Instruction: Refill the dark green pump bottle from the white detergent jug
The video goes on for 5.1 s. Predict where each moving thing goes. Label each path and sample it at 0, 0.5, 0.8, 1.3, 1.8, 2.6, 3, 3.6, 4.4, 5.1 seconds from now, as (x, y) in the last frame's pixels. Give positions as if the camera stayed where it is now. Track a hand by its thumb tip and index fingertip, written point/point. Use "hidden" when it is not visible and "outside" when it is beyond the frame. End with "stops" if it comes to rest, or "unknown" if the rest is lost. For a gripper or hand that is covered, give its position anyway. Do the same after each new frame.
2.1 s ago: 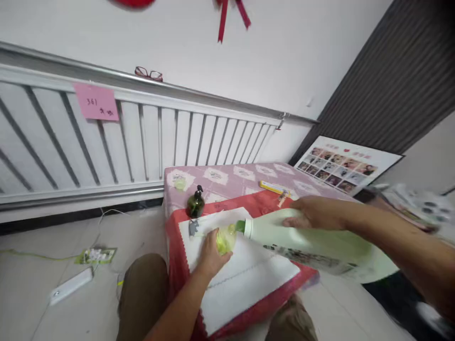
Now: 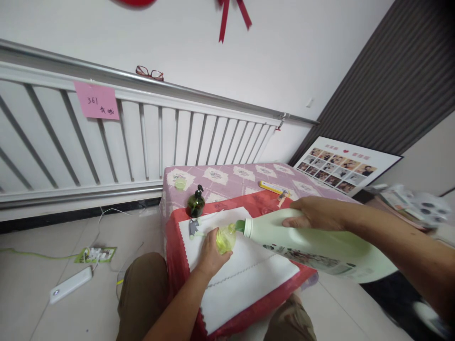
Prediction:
white detergent jug: (316, 246) (286, 228) (275, 221) (257, 212) (259, 212) (260, 211) (259, 209) stops
small yellow bottle: (225, 240) (226, 239) (231, 239) (235, 237) (244, 229) (244, 229) (244, 229) (244, 229) (226, 241) (225, 242)
gray spray head: (193, 227) (193, 227) (193, 227) (193, 227) (193, 227) (196, 224) (198, 221) (244, 236) (290, 208) (241, 214)
left hand: (228, 251)/(218, 228) (227, 251)/(216, 227) (228, 252)/(217, 229) (228, 255)/(217, 227) (212, 232)/(206, 220) (199, 226)/(195, 226) (202, 221)/(200, 221) (240, 238)/(246, 229) (224, 256)/(217, 230) (224, 257)/(217, 233)

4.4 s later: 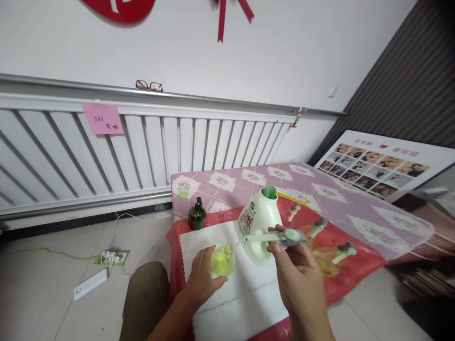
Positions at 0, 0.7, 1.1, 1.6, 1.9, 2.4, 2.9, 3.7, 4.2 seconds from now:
gray spray head: (288, 238) (236, 235) (233, 245) (232, 246) (231, 246) (229, 249) stops
left hand: (222, 278)/(215, 247) (222, 278)/(216, 249) (222, 278)/(215, 250) (221, 278)/(216, 250) (220, 277)/(216, 250) (221, 277)/(217, 257) (220, 278)/(216, 253) (220, 278)/(216, 252) (224, 264)/(221, 250)
right hand: (272, 241)/(274, 234) (230, 242)/(236, 249) (227, 250)/(227, 246) (228, 253)/(225, 242) (227, 253)/(223, 242) (224, 253)/(226, 245) (225, 253)/(222, 247) (224, 254)/(225, 249) (225, 257)/(230, 253)

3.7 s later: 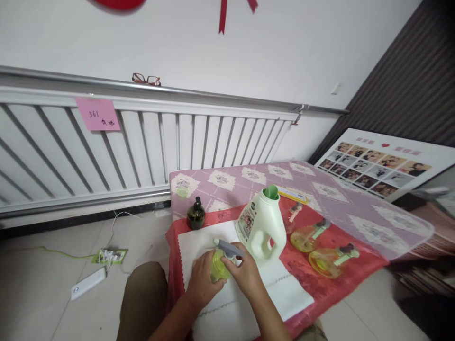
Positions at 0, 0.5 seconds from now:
left hand: (219, 280)/(215, 253) (223, 266)/(221, 252)

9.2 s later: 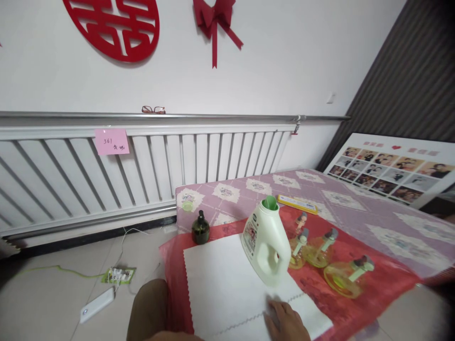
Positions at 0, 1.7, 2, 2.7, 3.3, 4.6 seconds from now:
dark green bottle: (200, 231) (202, 228) (206, 227) (234, 289) stops
black pump head: (201, 216) (201, 215) (203, 214) (234, 274) (235, 273) (237, 272)

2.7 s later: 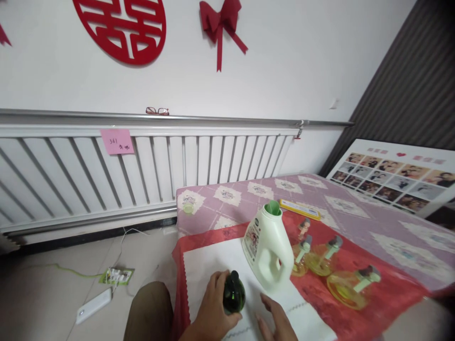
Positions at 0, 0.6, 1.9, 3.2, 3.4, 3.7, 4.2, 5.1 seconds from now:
white detergent jug: (268, 246) (268, 246) (268, 246) (268, 246) (268, 246) (268, 246) (268, 246) (290, 264)
dark green bottle: (234, 296) (234, 296) (234, 297) (234, 294) (232, 301) (231, 305) (233, 298) (230, 294)
black pump head: (234, 279) (235, 279) (238, 278) (211, 238) (200, 247) (196, 258) (201, 259) (201, 259)
left hand: (232, 317)/(228, 273) (234, 310)/(229, 274) (232, 306)/(228, 274) (233, 315)/(227, 272) (234, 313)/(227, 274) (235, 311)/(226, 273) (231, 315)/(226, 274) (229, 314)/(218, 272)
right hand: (260, 313)/(259, 297) (230, 283)/(234, 276) (232, 283)/(240, 268) (211, 243)/(206, 237) (194, 246)/(195, 240) (194, 249)/(195, 247) (290, 268)/(300, 262) (310, 269)/(311, 270)

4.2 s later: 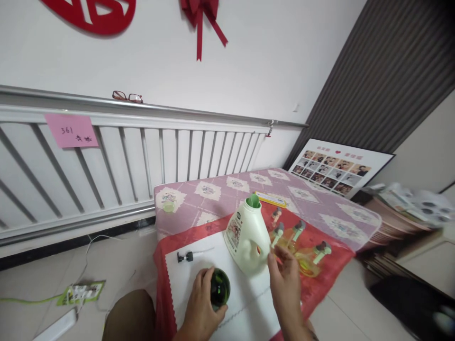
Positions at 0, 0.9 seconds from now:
white detergent jug: (247, 236) (272, 251)
right hand: (270, 254)/(278, 247) (289, 253)/(289, 253)

